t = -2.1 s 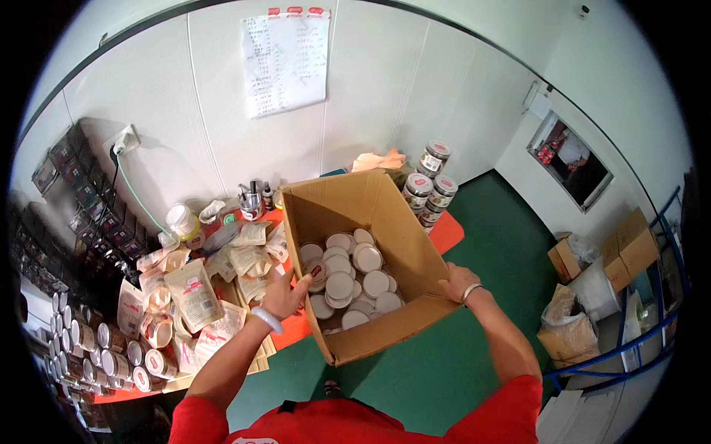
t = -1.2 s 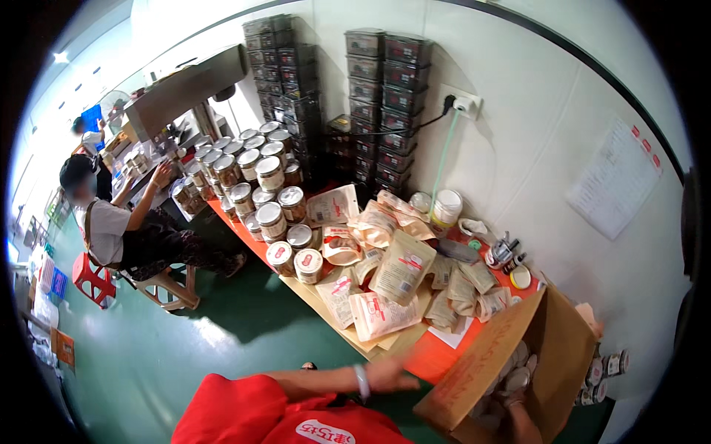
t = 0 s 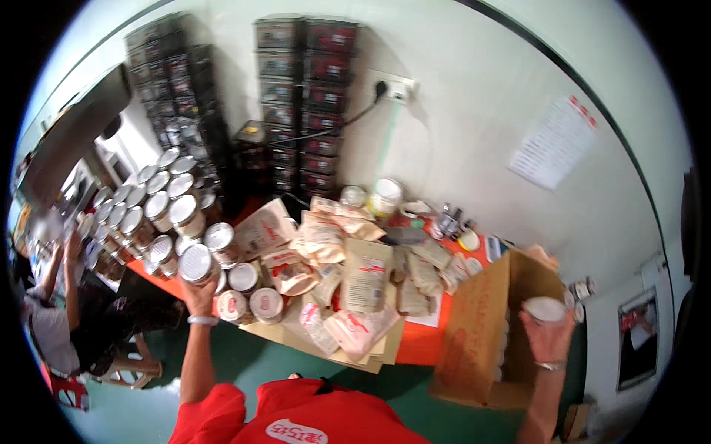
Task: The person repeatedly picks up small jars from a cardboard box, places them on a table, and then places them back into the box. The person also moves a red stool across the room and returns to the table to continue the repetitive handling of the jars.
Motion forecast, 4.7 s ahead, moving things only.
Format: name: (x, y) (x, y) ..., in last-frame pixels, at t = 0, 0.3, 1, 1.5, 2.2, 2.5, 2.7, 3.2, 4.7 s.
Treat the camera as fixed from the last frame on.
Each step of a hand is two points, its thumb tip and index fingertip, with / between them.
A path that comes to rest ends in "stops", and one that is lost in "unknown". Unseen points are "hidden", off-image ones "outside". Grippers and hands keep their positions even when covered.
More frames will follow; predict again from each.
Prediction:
clear jar with green-printed label: (198, 266) (323, 315) outside (451, 443) (459, 411) (418, 412) (388, 435) (353, 402) (268, 396)
round lid with red logo: (543, 310) (453, 295) (407, 424) (433, 426) (452, 393) (428, 392) (400, 419) (377, 371) (277, 377)
left hand: (214, 274)/(192, 261) (334, 334)/(317, 282) (361, 414)/(412, 389) (384, 408)/(409, 390) (410, 390)/(422, 354) (379, 363)/(401, 350) (366, 368)/(395, 386) (340, 383)/(338, 340) (231, 368)/(246, 342)
right hand: (573, 305)/(545, 294) (485, 292)/(442, 281) (407, 442)/(376, 410) outside/(421, 417) (437, 410)/(456, 362) (411, 415)/(418, 370) outside/(380, 433) (363, 391)/(362, 347) (269, 378)/(254, 347)

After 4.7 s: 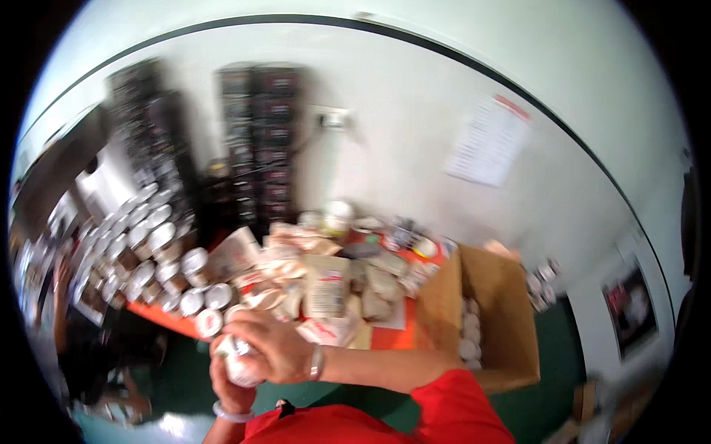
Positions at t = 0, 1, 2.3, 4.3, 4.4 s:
open cardboard box: (478, 316) (475, 328) (437, 325) (441, 319) (441, 319)
clear jar with green-printed label: (241, 361) (560, 365) (479, 334) hidden hidden
round lid with red logo: (251, 355) (567, 370) (481, 331) hidden hidden
left hand: (214, 357)/(227, 336) (439, 329)/(432, 314) (368, 310)/(379, 295) (221, 344)/(208, 335) (213, 338)/(198, 329)
right hand: (245, 357)/(231, 326) (556, 370)/(579, 358) (470, 346)/(478, 326) (420, 341)/(420, 313) (419, 338)/(418, 312)

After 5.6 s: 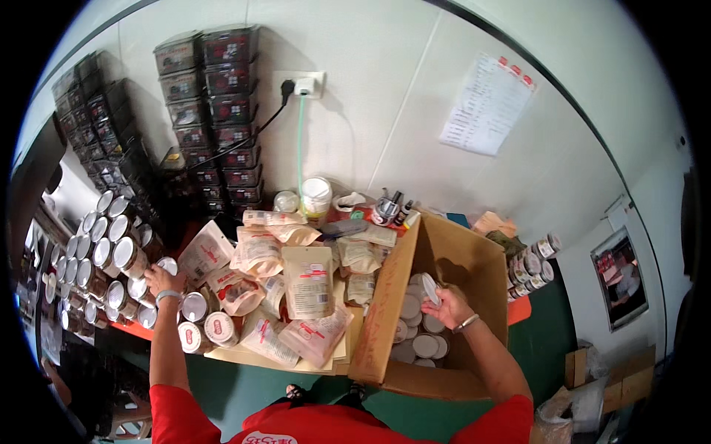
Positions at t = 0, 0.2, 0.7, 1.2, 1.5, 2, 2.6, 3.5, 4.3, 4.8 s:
open cardboard box: (433, 305) (433, 305) (433, 305) (433, 305) (433, 305) (433, 305) (433, 305) (433, 305) (411, 310) (396, 304)
clear jar of orange-brown snacks: (169, 272) (171, 271) (377, 313) (413, 334) (418, 374) (428, 383) (478, 366) (509, 333) (515, 286) (473, 273)
round lid with red logo: (431, 289) (435, 291) (412, 282) (430, 320) (436, 365) (458, 381) (502, 361) (522, 329) (512, 283) (473, 269)
left hand: (180, 274)/(154, 265) (184, 277)/(158, 262) (384, 340)/(366, 258) (416, 362)/(386, 280) (416, 393)/(405, 305) (391, 357)/(423, 355) (447, 332)/(470, 347) (485, 334)/(473, 301) (398, 262)/(407, 217) (357, 261)/(369, 226)
right hand: (438, 291)/(426, 289) (454, 289)/(428, 283) (444, 280)/(393, 269) (438, 346)/(423, 300) (449, 392)/(426, 342) (449, 406)/(444, 361) (484, 390)/(495, 352) (510, 344)/(522, 306) (504, 293)/(513, 272) (467, 273)/(474, 265)

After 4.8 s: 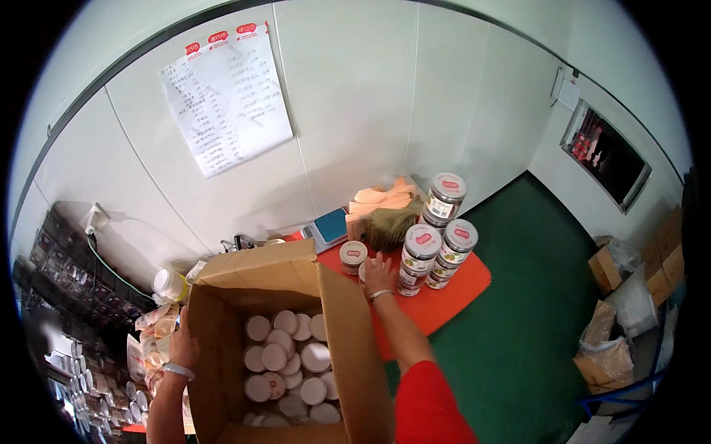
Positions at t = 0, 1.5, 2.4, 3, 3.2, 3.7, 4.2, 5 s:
open cardboard box: (283, 350) (302, 349) (294, 347) stops
clear snack jar with white label: (97, 381) (97, 381) (97, 381) (97, 381) (90, 375) (120, 395) outside outside
left hand: (192, 337)/(181, 304) (224, 398)/(209, 366) (115, 396)/(99, 395) (101, 375)/(85, 377) (97, 376)/(79, 373) (140, 413)/(101, 375) outside/(148, 440) outside/(190, 437)
right hand: (364, 277)/(369, 263) (365, 362)/(367, 342) (302, 374)/(308, 357) (298, 393)/(306, 374) (285, 392)/(288, 373) (267, 387)/(262, 363) (276, 393)/(261, 375) (255, 376)/(253, 368)

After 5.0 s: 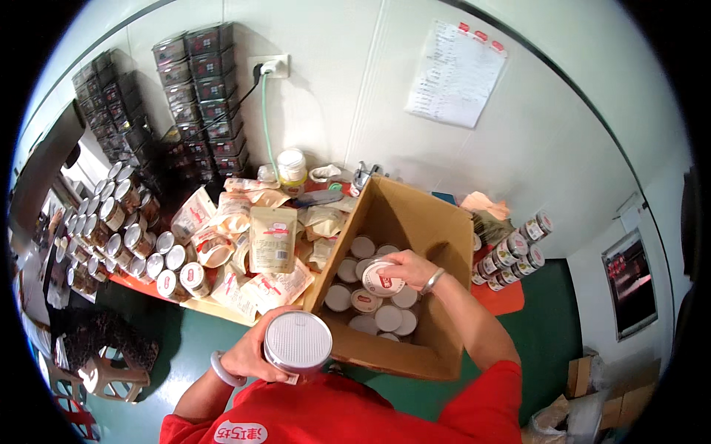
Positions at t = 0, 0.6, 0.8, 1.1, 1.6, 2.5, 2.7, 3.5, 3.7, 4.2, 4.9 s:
clear snack jar with white label: (297, 347) (364, 322) (354, 331) (346, 385) (342, 375) (345, 357) (351, 351) (344, 312) (336, 316) (317, 323) (288, 335)
round lid with red logo: (383, 279) (375, 309) (368, 322) (370, 379) (373, 385) (378, 367) (381, 353) (372, 306) (362, 312) (340, 318) (310, 333)
left hand: (290, 384)/(299, 310) (357, 358)/(367, 294) (346, 358)/(358, 298) (316, 370)/(362, 339) (326, 331)/(356, 353) (309, 315)/(352, 324) (314, 315)/(358, 325) (317, 312)/(333, 279) (308, 311)/(327, 283) (286, 320)/(304, 289) (265, 341)/(281, 293)
right hand: (381, 276)/(375, 271) (367, 295)/(355, 272) (356, 349)/(346, 291) (358, 411)/(335, 363) (355, 423)/(345, 375) (351, 416)/(348, 349) (353, 388)/(361, 329) (354, 308)/(365, 274) (345, 317)/(354, 277) (328, 313)/(335, 283) (299, 334)/(301, 299)

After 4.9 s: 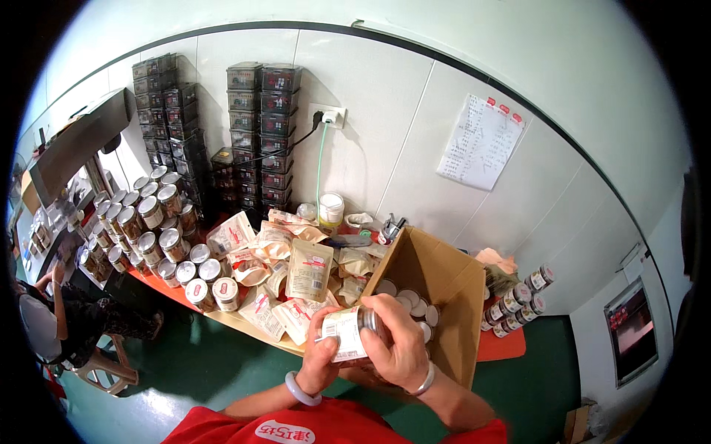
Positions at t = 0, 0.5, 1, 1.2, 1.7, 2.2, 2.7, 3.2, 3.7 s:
clear snack jar with white label: (351, 335) (345, 342) (348, 380) (351, 364) (360, 337) (353, 329) (355, 324) (366, 315) (420, 315)
round lid with red logo: (375, 331) (366, 338) (367, 380) (377, 366) (386, 335) (377, 327) (380, 319) (389, 313) (444, 314)
left hand: (330, 340)/(339, 306) (319, 322)/(355, 325) (344, 344)/(369, 377) (329, 328)/(369, 360) (329, 327)/(351, 311) (325, 324)/(348, 312) (328, 300)/(362, 310) (354, 319)/(350, 289) (399, 320)/(403, 286)
right hand: (366, 331)/(372, 304) (355, 353)/(355, 317) (368, 417)/(346, 407) (367, 392)/(347, 365) (365, 349)/(378, 304) (366, 346)/(368, 306) (364, 335)/(375, 295) (389, 297)/(388, 282) (435, 325)/(451, 281)

